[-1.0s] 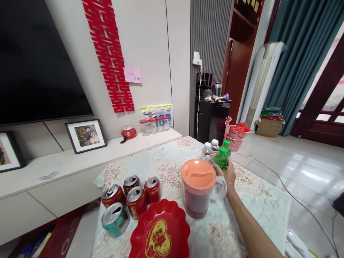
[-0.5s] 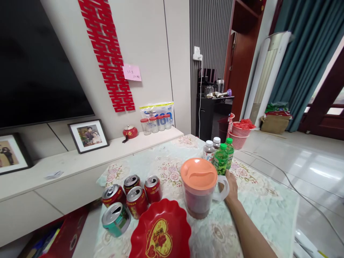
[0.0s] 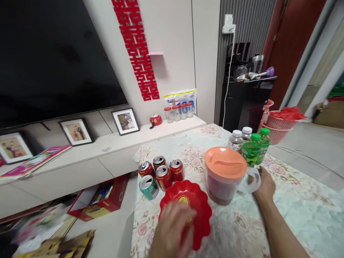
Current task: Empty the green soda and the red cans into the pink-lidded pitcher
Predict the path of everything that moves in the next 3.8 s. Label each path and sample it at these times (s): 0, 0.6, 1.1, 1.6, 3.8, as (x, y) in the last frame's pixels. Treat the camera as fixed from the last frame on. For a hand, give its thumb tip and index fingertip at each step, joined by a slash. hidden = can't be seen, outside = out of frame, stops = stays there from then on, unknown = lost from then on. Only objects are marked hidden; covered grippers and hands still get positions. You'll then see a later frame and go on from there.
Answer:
red drink can: (177, 171) (178, 171) (184, 180) (181, 202) (189, 199)
pink-lidded clear pitcher: (224, 176) (224, 176) (224, 176) (224, 176) (225, 205)
left hand: (188, 223)/(197, 216) (176, 174)/(180, 163) (183, 190)/(187, 170) (181, 211)/(179, 189) (187, 215)/(180, 189)
right hand: (248, 169)/(254, 167) (249, 170)/(254, 167) (253, 168)/(257, 168) (267, 174)/(256, 174) (229, 191)/(241, 193)

